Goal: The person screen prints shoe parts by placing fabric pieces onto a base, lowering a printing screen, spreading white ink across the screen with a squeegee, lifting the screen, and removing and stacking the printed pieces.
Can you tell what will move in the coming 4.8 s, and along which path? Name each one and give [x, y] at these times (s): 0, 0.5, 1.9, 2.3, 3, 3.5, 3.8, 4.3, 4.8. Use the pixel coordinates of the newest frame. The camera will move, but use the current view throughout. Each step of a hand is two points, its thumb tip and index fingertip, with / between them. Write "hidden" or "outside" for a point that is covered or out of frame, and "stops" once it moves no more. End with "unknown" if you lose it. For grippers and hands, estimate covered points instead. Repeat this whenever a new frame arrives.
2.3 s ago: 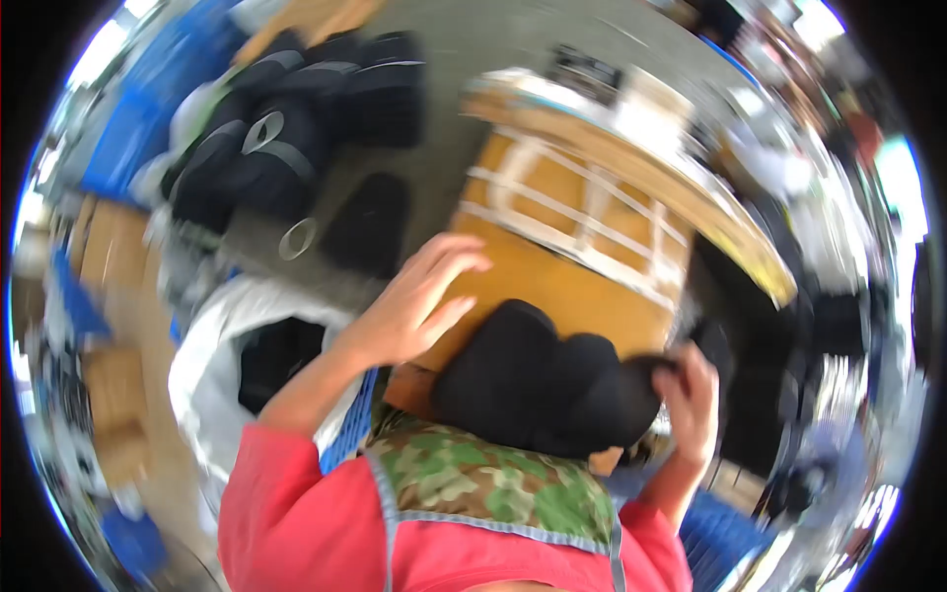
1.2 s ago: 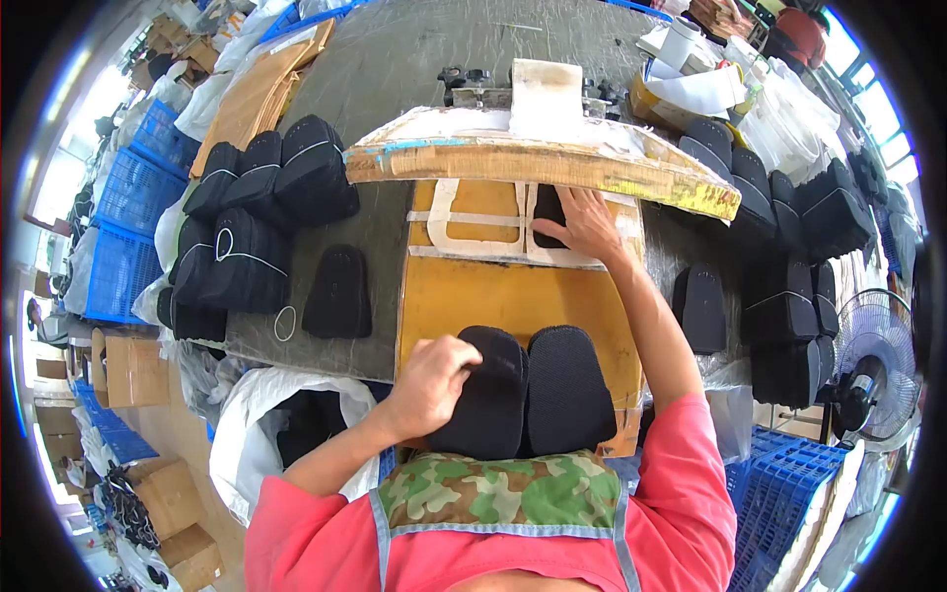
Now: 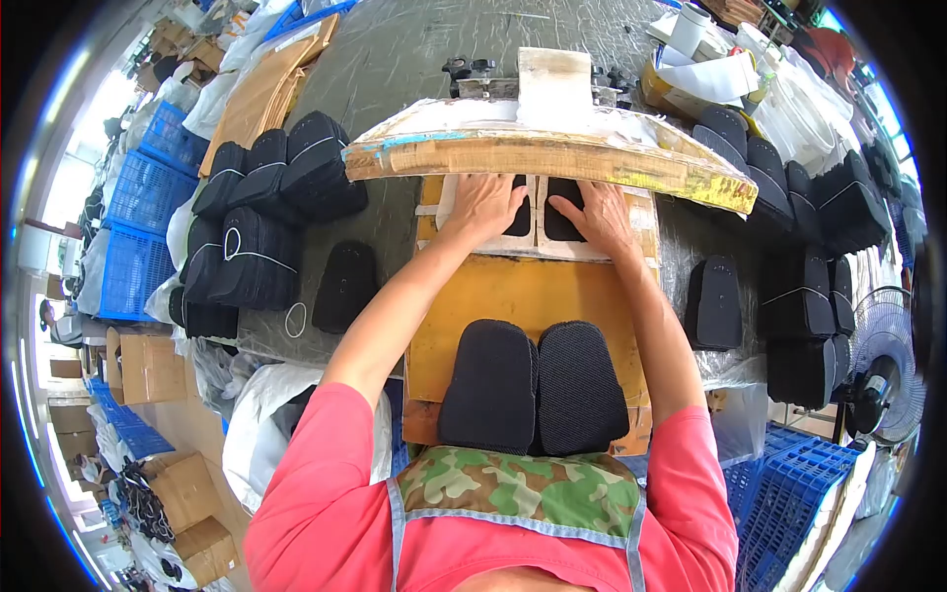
wooden printing screen frame: [550, 141] [550, 141] [526, 192] [503, 189] [509, 193] [522, 197] [533, 192] [552, 145] [559, 146]
squeegee: [555, 87] [555, 87] [555, 87] [520, 208] [564, 162] [545, 157] [561, 91] stops
black fabric shoe piece: [565, 210] [565, 210] hidden hidden hidden hidden hidden [579, 213] [642, 234]
left hand: [522, 190]/[508, 156] [509, 195]/[498, 164] [407, 257]/[422, 251] [420, 264]/[421, 260] [421, 263]/[422, 261] [422, 264]/[423, 260] [396, 245]/[407, 237] [354, 170]/[368, 146] [469, 190]/[467, 176]
right hand: [556, 199]/[574, 169] [553, 205]/[576, 165] [591, 200]/[587, 157] [544, 203]/[539, 191] [594, 163]/[587, 160] [572, 170]/[564, 154] [604, 78]/[598, 58] [605, 200]/[608, 190] [672, 228]/[677, 207]

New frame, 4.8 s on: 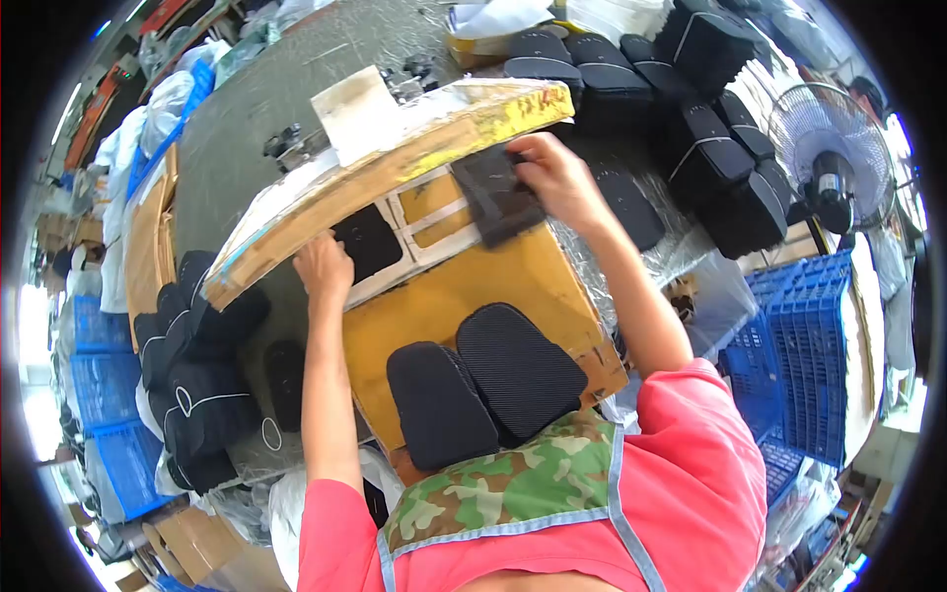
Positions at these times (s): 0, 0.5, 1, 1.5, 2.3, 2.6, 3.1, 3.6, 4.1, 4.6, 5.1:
black fabric shoe piece: [497, 194] [617, 211] [626, 206] stops
black fabric shoe piece: [364, 243] [310, 287] [273, 394] [286, 384] stops
black fabric shoe piece: [518, 367] [518, 367] [518, 367] [519, 360] [478, 194] [448, 186] [441, 192] [440, 207] [432, 213] stops
black fabric shoe piece: hidden hidden hidden hidden [475, 271] [482, 254] [453, 206] [353, 313] stops
left hand: [337, 246]/[329, 234] [279, 295]/[271, 283] [262, 399]/[262, 391] [273, 391]/[274, 380] [306, 349]/[288, 327] [360, 352]/[357, 315] [431, 256]/[454, 225] [329, 339]/[348, 326] [350, 333]/[329, 302] stops
right hand: [522, 170]/[517, 148] [639, 192]/[635, 169] [540, 321]/[511, 274] [526, 339]/[503, 307] [474, 157]/[469, 142] [447, 148]/[443, 130] [457, 148]/[452, 126] [430, 164]/[431, 135] [415, 204]/[412, 168] [410, 220]/[409, 175] [414, 234]/[405, 181]

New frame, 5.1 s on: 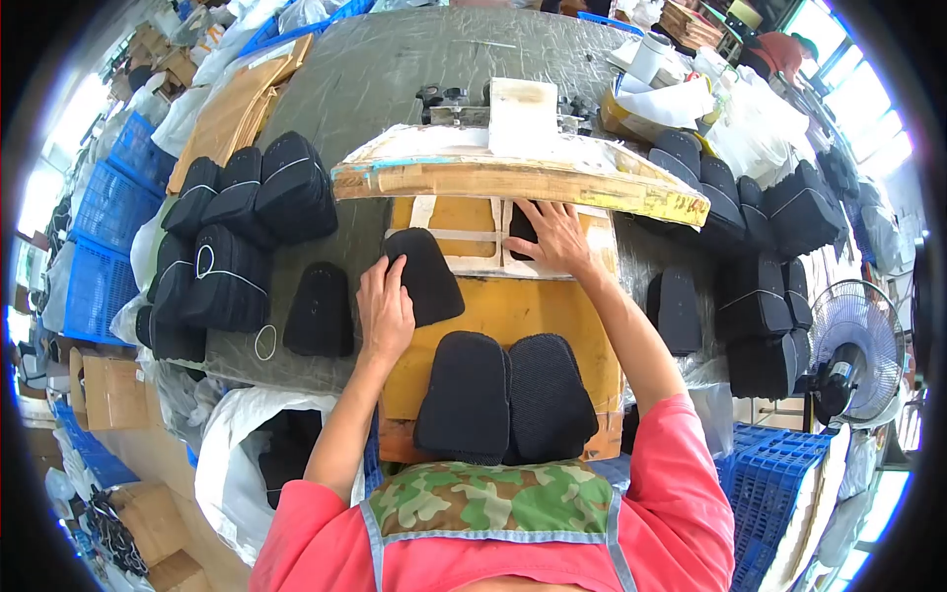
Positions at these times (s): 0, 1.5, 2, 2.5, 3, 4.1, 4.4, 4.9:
black fabric shoe piece: [423, 275] [440, 273] [431, 278] [427, 249] [477, 227] [485, 227] stops
left hand: [403, 289]/[401, 258] [401, 291]/[403, 260] [403, 290]/[402, 260] [395, 263]/[404, 227] [449, 218]/[452, 192] [480, 215]/[471, 183] [494, 227]/[487, 192] [483, 222]/[477, 185]
right hand: [506, 242]/[520, 194] [512, 232]/[521, 193] [510, 230]/[530, 188] [511, 233]/[529, 188] [511, 234]/[531, 191] [522, 222]/[536, 192] stops

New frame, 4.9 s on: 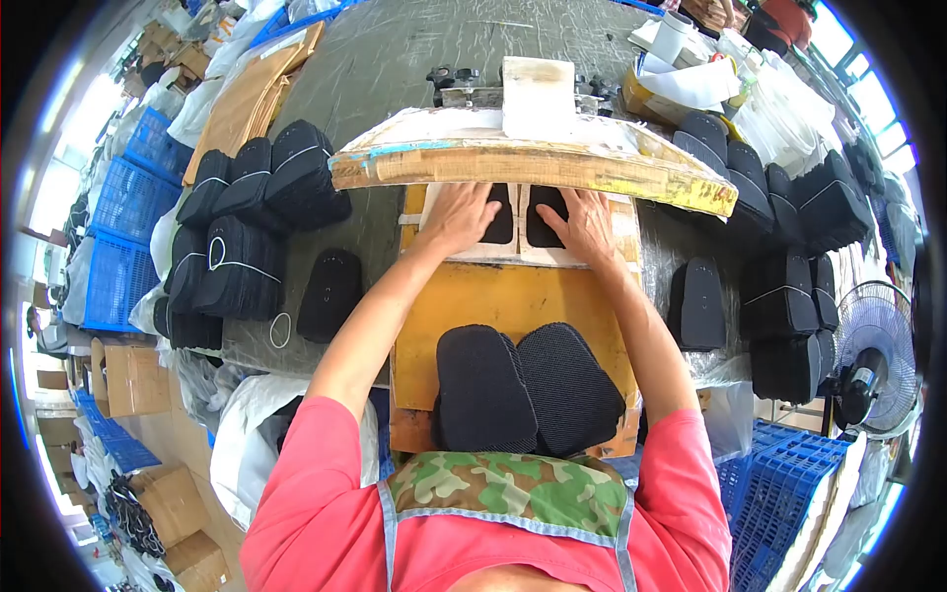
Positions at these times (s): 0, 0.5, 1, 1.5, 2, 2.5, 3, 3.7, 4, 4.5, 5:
wooden printing screen frame: [534, 149] [534, 149] [534, 149] [539, 153] [512, 201] [505, 198] [505, 200] [512, 200] [520, 186] [538, 153] [538, 153]
squeegee: [539, 96] [539, 96] [539, 96] [539, 96] [539, 96] [485, 202] [521, 222] [532, 140] [542, 98] stops
black fabric shoe piece: [547, 218] [547, 218] [547, 218] [547, 218] hidden hidden hidden hidden hidden [562, 219] [660, 260]
left hand: [499, 207]/[493, 169] [494, 201]/[483, 169] [480, 192]/[480, 170] [318, 182]/[328, 148] [399, 261]/[406, 252] [409, 269]/[408, 259] [408, 270]/[408, 259] [410, 270]/[410, 259] [372, 229]/[384, 214] [369, 187]/[382, 175] [457, 200]/[455, 183]
right hand: [539, 212]/[558, 174] [544, 215]/[560, 175] [548, 213]/[562, 176] [556, 214]/[566, 184] [564, 197]/[557, 156] [514, 195]/[507, 182] [547, 208]/[534, 197] [558, 141]/[555, 130] [609, 132]/[596, 116] [581, 204]/[595, 202] [688, 254]/[695, 231]

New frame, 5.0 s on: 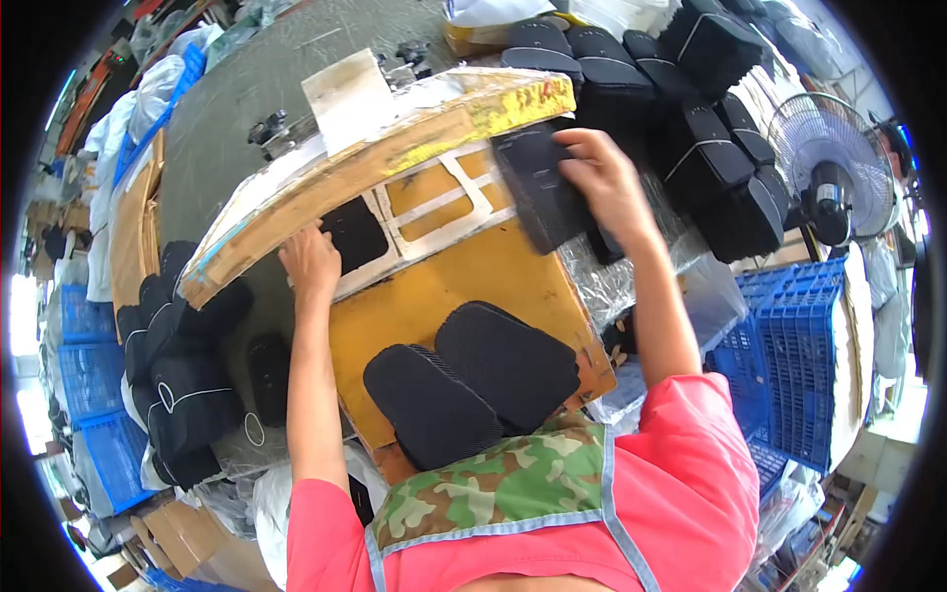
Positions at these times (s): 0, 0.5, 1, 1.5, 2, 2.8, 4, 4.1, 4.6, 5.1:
black fabric shoe piece: [542, 186] [613, 207] stops
black fabric shoe piece: [352, 234] [281, 300] [238, 416] [270, 378] [281, 383] [252, 391] stops
black fabric shoe piece: [507, 363] [507, 363] [507, 363] [507, 363] [507, 368] [517, 366] [416, 208] stops
black fabric shoe piece: [429, 404] [429, 404] [429, 404] [429, 404] [429, 404] [439, 402] [426, 404] [414, 402] [340, 350] [347, 243]
left hand: [325, 236]/[316, 222] [259, 307]/[244, 291] [235, 420]/[227, 409] [254, 386]/[247, 370] [280, 349]/[268, 333] [406, 414]/[379, 355] [371, 412]/[378, 396] [355, 410]/[357, 395] [293, 363]/[282, 339] [306, 220]/[306, 211]
right hand: [563, 167]/[559, 140] [635, 191]/[635, 167] [585, 201]/[583, 156] [543, 255]/[538, 205] [489, 358]/[465, 308] [492, 343]/[487, 314] [396, 199]/[397, 162] [398, 198]/[398, 161] [401, 226]/[398, 163] [388, 223]/[391, 173]

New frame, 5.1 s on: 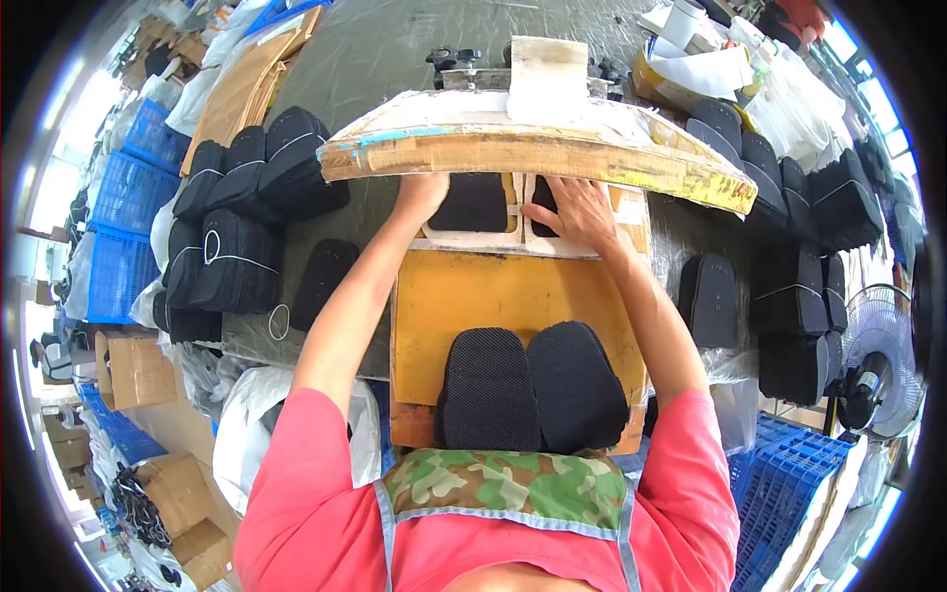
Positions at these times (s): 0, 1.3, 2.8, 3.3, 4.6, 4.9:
wooden printing screen frame: [540, 136] [540, 136] [525, 174] [510, 188] [494, 186] [505, 183]
squeegee: [547, 77] [547, 77] [547, 77] [536, 143] [514, 171] [536, 104]
black fabric shoe piece: [471, 203] [497, 204] hidden hidden hidden hidden
left hand: [448, 162]/[450, 154] [497, 187]/[487, 162] [346, 220]/[368, 173] [411, 266]/[410, 262] stops
right hand: [525, 208]/[546, 166] [537, 216]/[562, 162] [737, 173]/[731, 155] [561, 144]/[556, 134] [544, 177]/[532, 160] [561, 108]/[565, 93]

